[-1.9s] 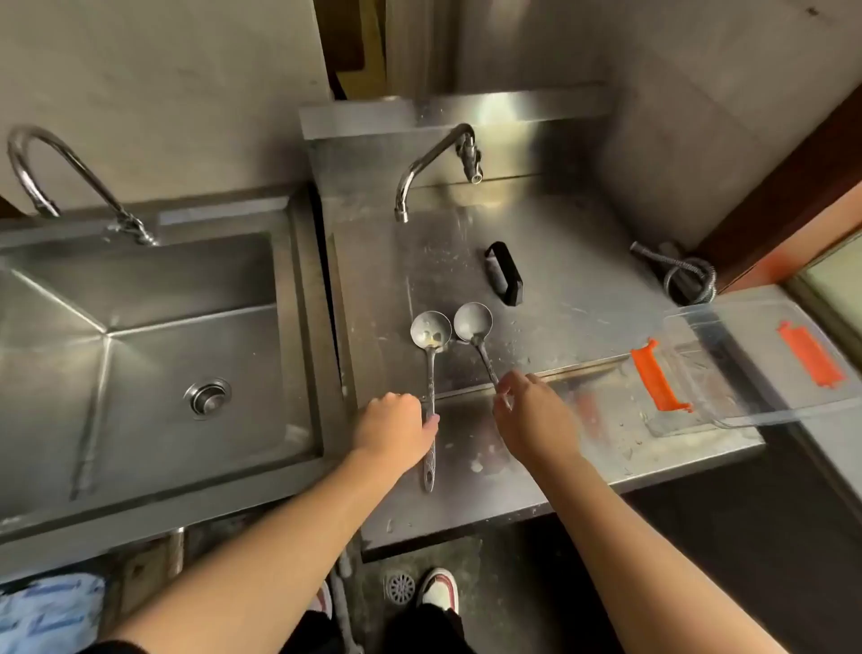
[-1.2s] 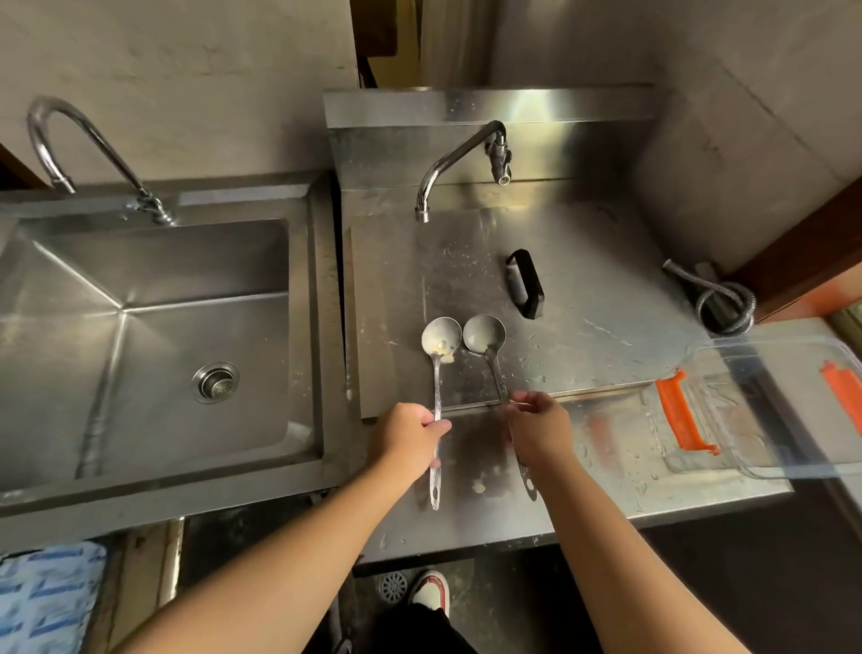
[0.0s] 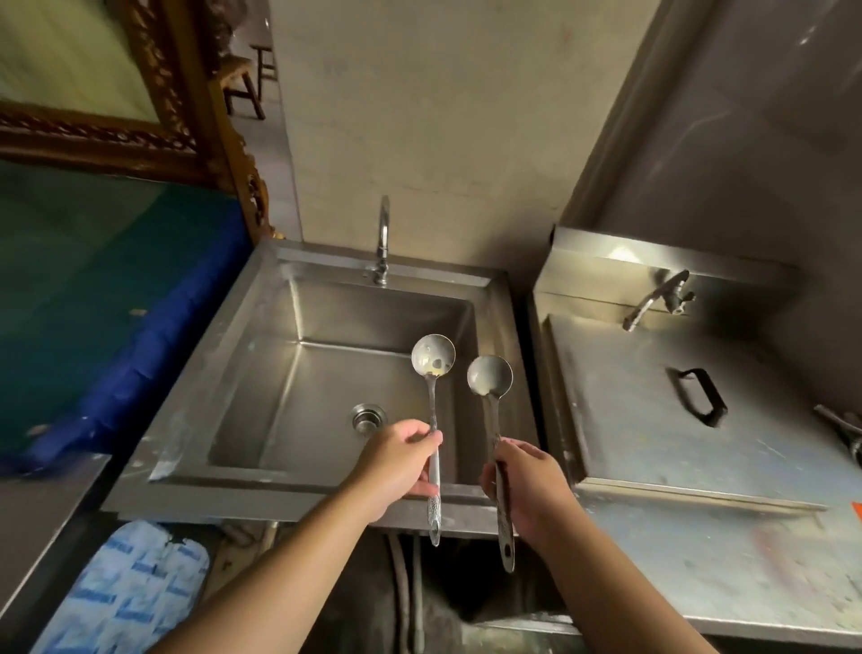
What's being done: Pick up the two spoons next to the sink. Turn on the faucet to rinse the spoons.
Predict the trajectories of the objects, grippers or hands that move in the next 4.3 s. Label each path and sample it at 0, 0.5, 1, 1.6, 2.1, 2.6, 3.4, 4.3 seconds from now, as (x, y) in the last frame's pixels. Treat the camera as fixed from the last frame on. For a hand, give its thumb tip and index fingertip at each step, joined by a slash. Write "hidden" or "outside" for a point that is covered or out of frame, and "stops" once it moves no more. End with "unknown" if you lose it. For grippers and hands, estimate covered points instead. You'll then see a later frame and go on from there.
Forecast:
long-handled steel spoon: (434, 415) (315, 389) (325, 349) (387, 316) (393, 310) stops
long-handled steel spoon: (497, 434) (384, 398) (369, 354) (414, 300) (409, 296) (420, 293) stops
left hand: (442, 434)/(442, 439) (323, 408)/(325, 398) (332, 357)/(332, 360) (400, 330)/(398, 331) (388, 335)/(388, 340) (372, 277)/(372, 258) (369, 275)/(364, 272) (369, 270)/(365, 270)
right hand: (496, 456)/(495, 457) (384, 419)/(380, 409) (362, 351)/(357, 355) (417, 304)/(414, 311) (401, 297)/(414, 309) (395, 298)/(422, 302) stops

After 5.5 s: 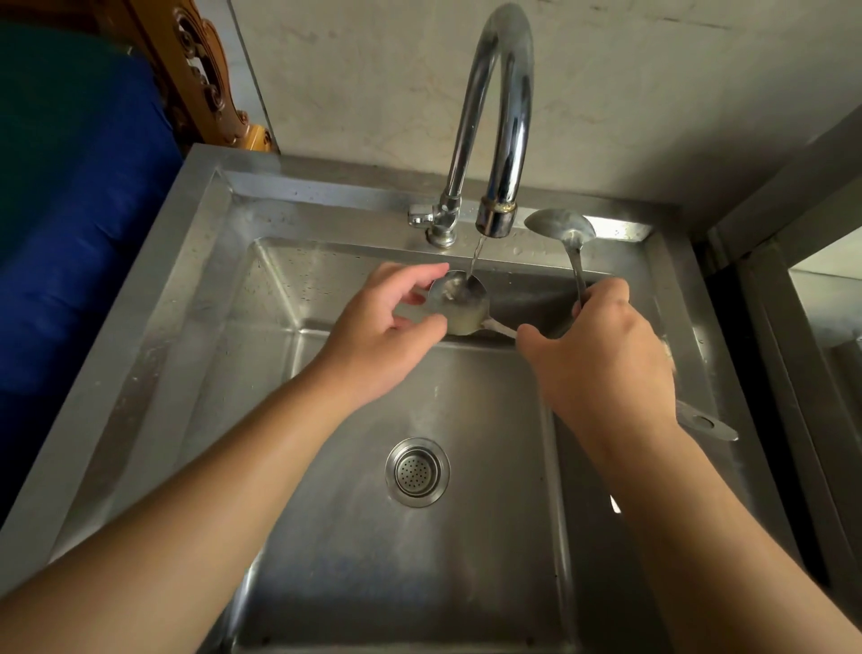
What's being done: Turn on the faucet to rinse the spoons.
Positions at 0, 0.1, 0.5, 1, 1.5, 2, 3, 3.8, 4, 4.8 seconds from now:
long-handled steel spoon: (512, 333) (514, 331) (505, 354) (489, 370) (499, 359) (503, 366) (506, 367) (498, 363) stops
long-handled steel spoon: (580, 287) (582, 286) (565, 327) (555, 360) (572, 359) (577, 363) (583, 366) (578, 363) (573, 363) (571, 368)
left hand: (438, 317)/(450, 267) (455, 315)/(451, 259) (476, 323)/(456, 269) (486, 290)/(464, 281) (450, 291)/(480, 232) (505, 290)/(485, 264) (495, 313)/(479, 258) (449, 295)/(468, 236) (487, 304)/(469, 245) (471, 316)/(462, 236)
right hand: (529, 322)/(584, 315) (534, 325)/(582, 315) (521, 369)/(536, 341) (498, 376)/(521, 372) (498, 367)/(500, 377) (508, 376)/(530, 381) (510, 374)/(520, 356) (504, 370)/(525, 356) (501, 373)/(530, 360) (503, 373)/(543, 383)

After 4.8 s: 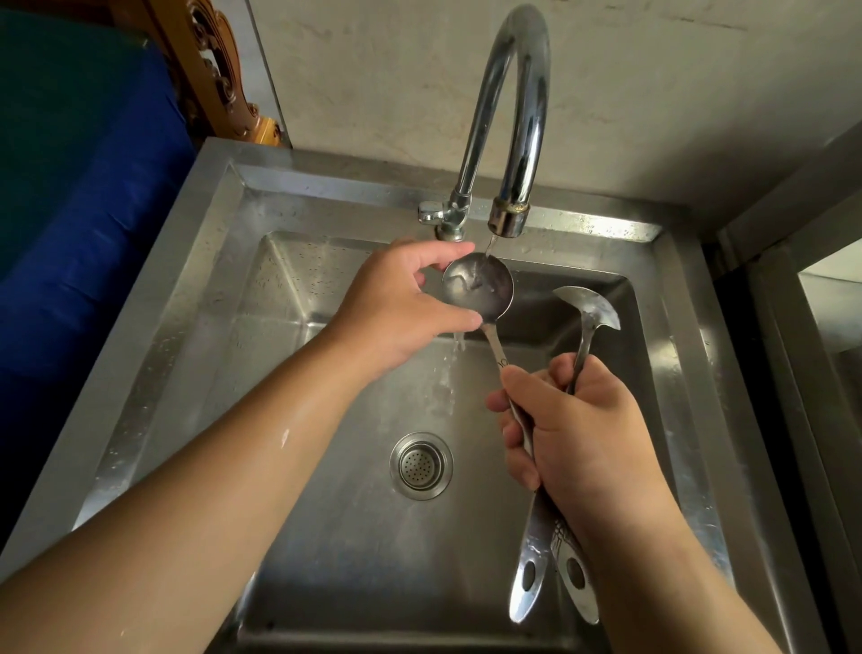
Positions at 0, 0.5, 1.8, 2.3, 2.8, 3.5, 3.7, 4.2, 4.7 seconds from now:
long-handled steel spoon: (502, 364) (498, 368) (493, 355) (507, 355) (496, 358) (488, 342) (485, 339) (498, 341) (486, 355)
long-handled steel spoon: (578, 367) (569, 373) (565, 362) (575, 369) (569, 356) (559, 335) (558, 331) (569, 338) (553, 358)
left hand: (480, 313)/(473, 235) (506, 303)/(489, 248) (450, 241)/(480, 225) (443, 267)/(458, 236) (458, 296)/(475, 263) (492, 289)/(486, 268) (467, 254)/(481, 264) (494, 300)/(500, 260) (515, 301)/(489, 246)
right hand: (511, 370)/(550, 382) (505, 378)/(542, 393) (498, 360)/(536, 376) (508, 364)/(552, 388) (486, 368)/(540, 388) (477, 349)/(527, 368) (471, 347)/(525, 367) (485, 350)/(540, 370) (476, 378)/(524, 394)

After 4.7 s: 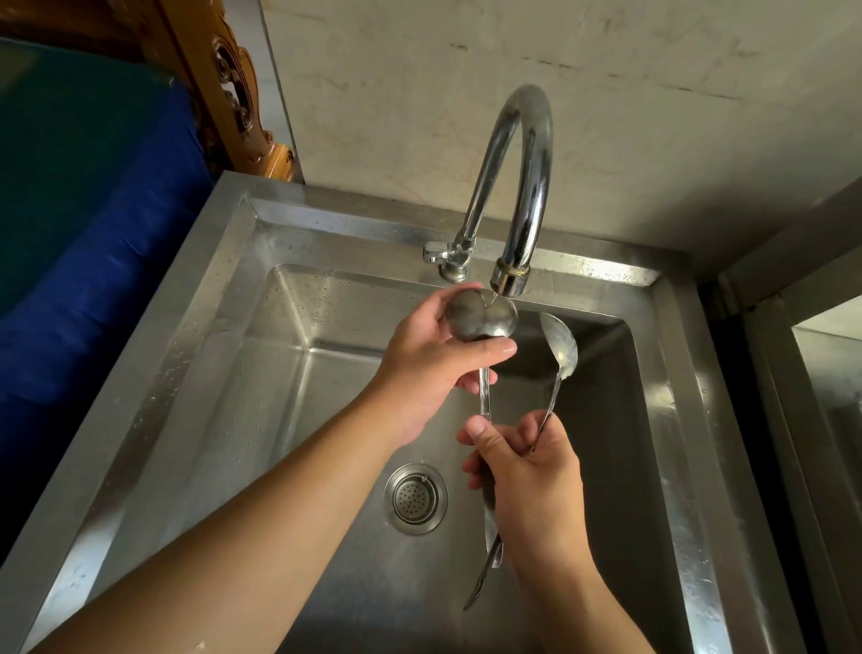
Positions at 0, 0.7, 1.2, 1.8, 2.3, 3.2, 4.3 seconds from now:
long-handled steel spoon: (485, 402) (475, 413) (491, 400) (476, 417) (476, 392) (467, 406) (449, 452)
long-handled steel spoon: (550, 409) (536, 423) (545, 414) (543, 421) (504, 355) (486, 352) (464, 388)
left hand: (514, 351)/(491, 294) (455, 285)/(491, 301) (521, 355)/(508, 297) (443, 293)/(459, 313) (448, 375)/(441, 335) (481, 343)/(454, 318) (478, 301)/(478, 317)
right hand: (474, 424)/(520, 444) (468, 436)/(516, 452) (479, 423)/(528, 442) (476, 434)/(526, 454) (500, 356)/(481, 401) (494, 358)/(496, 402) (470, 398)/(471, 441)

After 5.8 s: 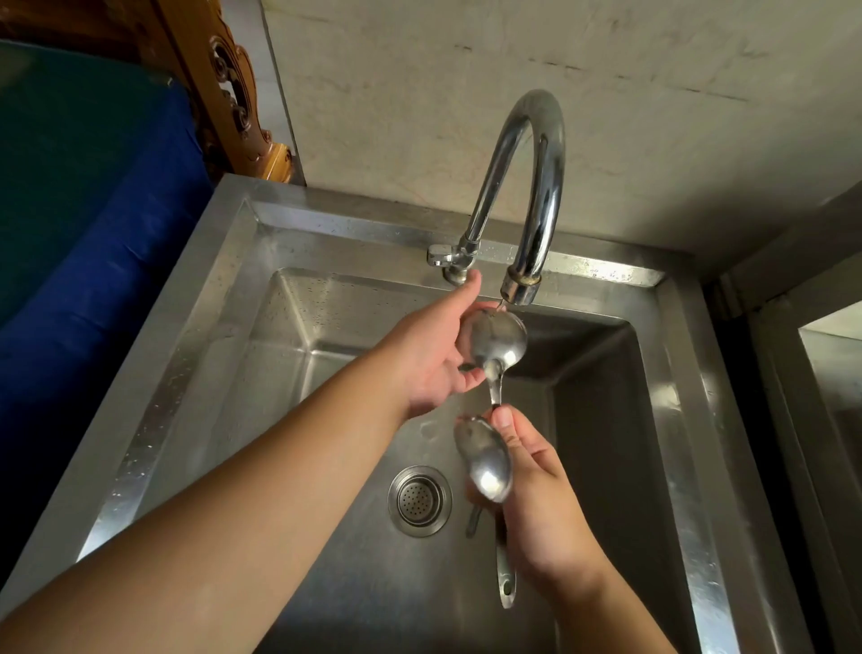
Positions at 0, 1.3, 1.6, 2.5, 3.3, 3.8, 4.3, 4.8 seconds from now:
long-handled steel spoon: (494, 483) (500, 438) (501, 436) (512, 446) (501, 453) (497, 455) (501, 451) (496, 460)
left hand: (487, 274)/(502, 312) (449, 349)/(488, 313) (462, 359)/(492, 322) (476, 335)/(493, 326) (480, 315)/(487, 324) (505, 382)/(490, 338) (480, 324)/(486, 329) (483, 388)/(488, 351)
right hand: (486, 411)/(481, 460) (495, 417)/(477, 437) (497, 417)/(481, 440) (507, 429)/(495, 450) (494, 417)/(480, 448) (491, 424)/(471, 438) (493, 421)/(469, 442) (491, 432)/(470, 452)

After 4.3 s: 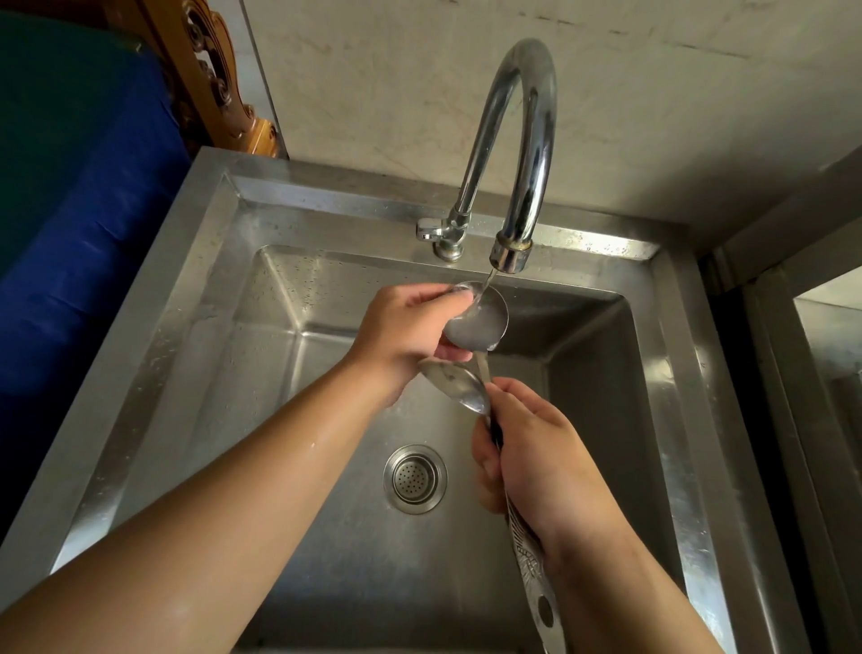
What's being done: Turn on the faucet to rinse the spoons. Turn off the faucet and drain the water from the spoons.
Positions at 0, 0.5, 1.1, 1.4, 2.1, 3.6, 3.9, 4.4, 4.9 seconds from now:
long-handled steel spoon: (493, 425) (488, 435) (497, 429) (491, 435) (500, 421) (390, 479) (330, 377) hidden hidden
long-handled steel spoon: (485, 373) (486, 383) (485, 375) (481, 383) (492, 366) (544, 418) (749, 380) hidden hidden
left hand: (471, 297)/(477, 302) (475, 363)/(479, 325) (470, 321)/(479, 314) (489, 367)/(483, 320) (428, 294)/(463, 277) (381, 507)/(415, 503) (297, 432)/(337, 400) unknown
right hand: (484, 395)/(461, 417) (482, 407)/(462, 428) (489, 406)/(462, 420) (482, 412)/(457, 426) (493, 388)/(467, 412) (534, 429)/(511, 432) (767, 408)/(746, 476) unknown

